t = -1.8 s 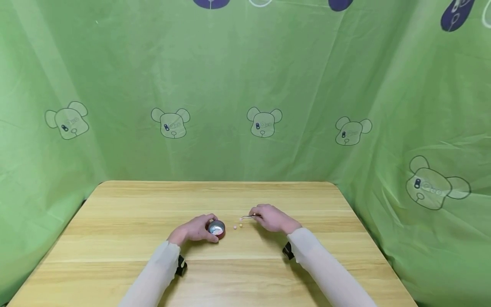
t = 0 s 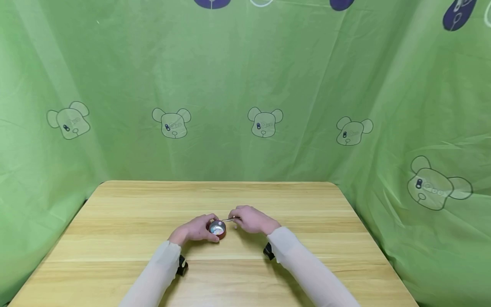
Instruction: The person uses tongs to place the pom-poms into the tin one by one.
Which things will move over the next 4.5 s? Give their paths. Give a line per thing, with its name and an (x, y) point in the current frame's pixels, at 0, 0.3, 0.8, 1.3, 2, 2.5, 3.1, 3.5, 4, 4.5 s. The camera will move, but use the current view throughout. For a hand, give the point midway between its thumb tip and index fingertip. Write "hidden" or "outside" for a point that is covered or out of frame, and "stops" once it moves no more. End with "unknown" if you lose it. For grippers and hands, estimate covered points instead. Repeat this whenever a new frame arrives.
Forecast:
metal tongs: (229, 219) (229, 220) (229, 220) (231, 219) (247, 219) (250, 221) stops
right hand: (243, 219) (243, 220) (243, 220) (244, 219) (259, 219) (263, 221) stops

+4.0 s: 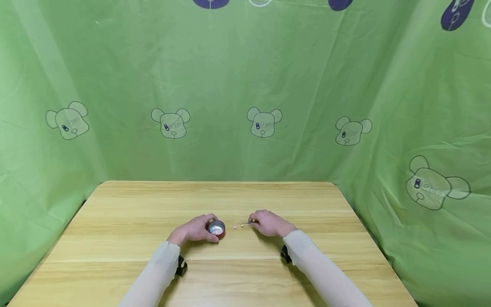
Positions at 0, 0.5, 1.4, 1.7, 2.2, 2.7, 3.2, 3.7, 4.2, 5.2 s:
metal tongs: (251, 223) (251, 223) (252, 222) (251, 222) (252, 223) (253, 223) (249, 219) (244, 217) (239, 216) (229, 219)
yellow pom-pom: (242, 225) (242, 225) (243, 225) (243, 225) (244, 226) (244, 223) (240, 222) (234, 219) (229, 217) (219, 222)
right hand: (262, 223) (262, 224) (264, 222) (264, 223) (264, 223) (265, 222) (262, 219) (256, 216) (251, 216) (241, 219)

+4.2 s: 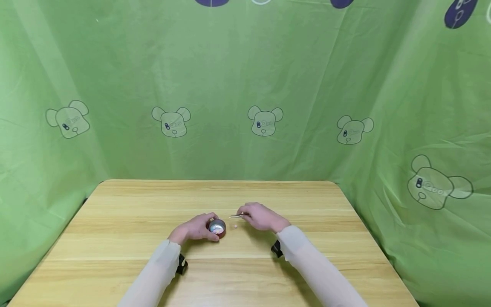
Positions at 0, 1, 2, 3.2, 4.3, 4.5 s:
metal tongs: (239, 215) (229, 218) (227, 219) (247, 220) (245, 223) (245, 223)
yellow pom-pom: (230, 217) (220, 221) (219, 227) stops
right hand: (251, 215) (242, 218) (241, 219) (260, 221) stops

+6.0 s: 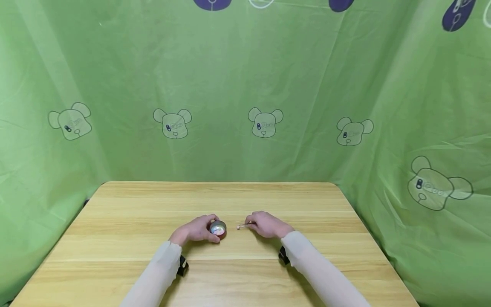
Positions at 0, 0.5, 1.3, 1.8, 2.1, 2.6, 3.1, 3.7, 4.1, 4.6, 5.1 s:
metal tongs: (247, 225) (251, 223) (255, 221) (256, 219) (255, 219) (250, 218) (244, 218) (237, 219) (233, 220) stops
pink pom-pom: (238, 228) (241, 226) (246, 223) (247, 222) (246, 221) (241, 220) (235, 220) (227, 221) (223, 223) stops
right hand: (259, 225) (263, 224) (267, 222) (268, 220) (268, 219) (264, 218) (257, 217) (249, 218) (246, 219) (244, 220) (242, 222)

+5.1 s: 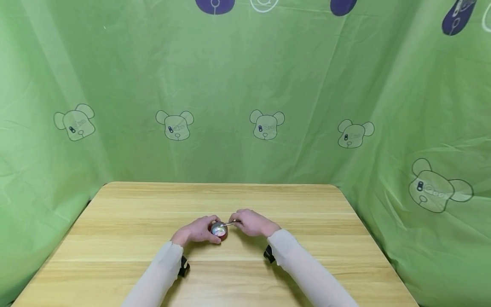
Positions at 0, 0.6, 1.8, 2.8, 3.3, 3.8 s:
metal tongs: (231, 223) (232, 223) (256, 218) (269, 221) (270, 223) hidden
right hand: (244, 223) (244, 222) (270, 218) (281, 221) (282, 223) unknown

